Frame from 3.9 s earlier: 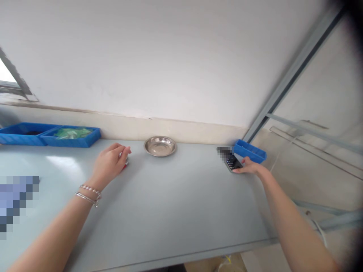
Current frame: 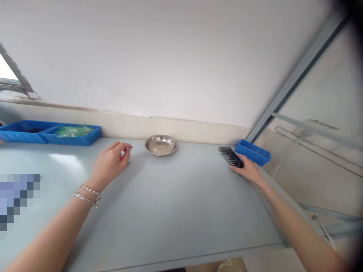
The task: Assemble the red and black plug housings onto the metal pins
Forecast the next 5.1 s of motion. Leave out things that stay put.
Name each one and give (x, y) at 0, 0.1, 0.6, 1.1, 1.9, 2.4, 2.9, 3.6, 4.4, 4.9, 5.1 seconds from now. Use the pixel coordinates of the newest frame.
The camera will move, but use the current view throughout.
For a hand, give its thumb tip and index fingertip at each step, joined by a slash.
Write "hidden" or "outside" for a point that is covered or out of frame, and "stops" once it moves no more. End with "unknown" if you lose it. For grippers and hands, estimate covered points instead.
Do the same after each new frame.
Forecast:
right hand: (231, 165)/(236, 156) (233, 162)/(237, 155) (244, 157)/(242, 156) (244, 156)/(243, 157) (246, 157)/(245, 157) (247, 157)/(245, 157) (247, 157)/(245, 157) (248, 156)/(246, 157) (247, 156)/(245, 157) (252, 156)/(249, 158) (254, 156)/(251, 158)

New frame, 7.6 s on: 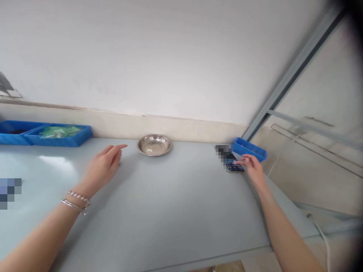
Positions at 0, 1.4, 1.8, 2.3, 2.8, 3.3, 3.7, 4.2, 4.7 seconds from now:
right hand: (245, 157)/(242, 157) (236, 160)/(232, 153) (240, 161)/(238, 154) (242, 163)/(241, 156) (242, 162)/(240, 156) (241, 162)/(239, 157) (232, 161)/(229, 153) (231, 162)/(230, 153) unknown

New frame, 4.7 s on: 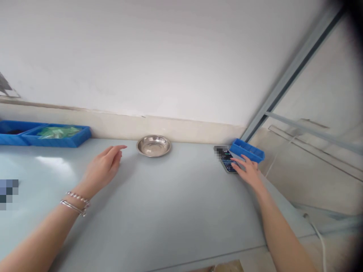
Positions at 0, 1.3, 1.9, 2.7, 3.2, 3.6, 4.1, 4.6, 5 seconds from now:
left hand: (121, 154)/(126, 149) (122, 154)/(127, 150) (121, 155)/(126, 151) (122, 155)/(125, 152) (122, 155)/(125, 153) (123, 156)/(126, 153) (116, 155)/(118, 153) (109, 157)/(106, 156) (115, 160)/(115, 159)

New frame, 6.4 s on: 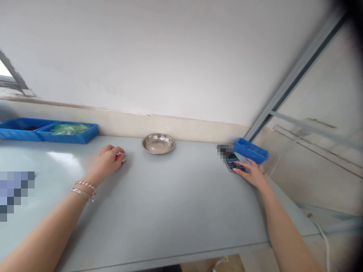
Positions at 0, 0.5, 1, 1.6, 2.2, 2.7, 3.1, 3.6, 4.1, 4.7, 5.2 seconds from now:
right hand: (235, 168)/(236, 163) (233, 167)/(234, 161) (228, 165)/(228, 159) (227, 164)/(228, 159) (233, 160)/(230, 157) (235, 159)/(230, 157) (234, 159)/(230, 157) (234, 158)/(230, 157) (243, 159)/(237, 160) (235, 158)/(229, 158) (236, 158)/(232, 158)

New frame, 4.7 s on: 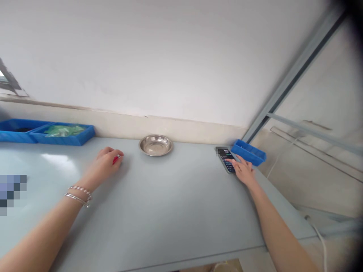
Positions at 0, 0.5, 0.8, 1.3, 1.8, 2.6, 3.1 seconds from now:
right hand: (233, 160)/(227, 159) (234, 160)/(230, 160) (240, 160)/(236, 159) (240, 160)/(238, 158) (237, 156)/(232, 156) (236, 156)/(231, 157) (230, 154)/(226, 154)

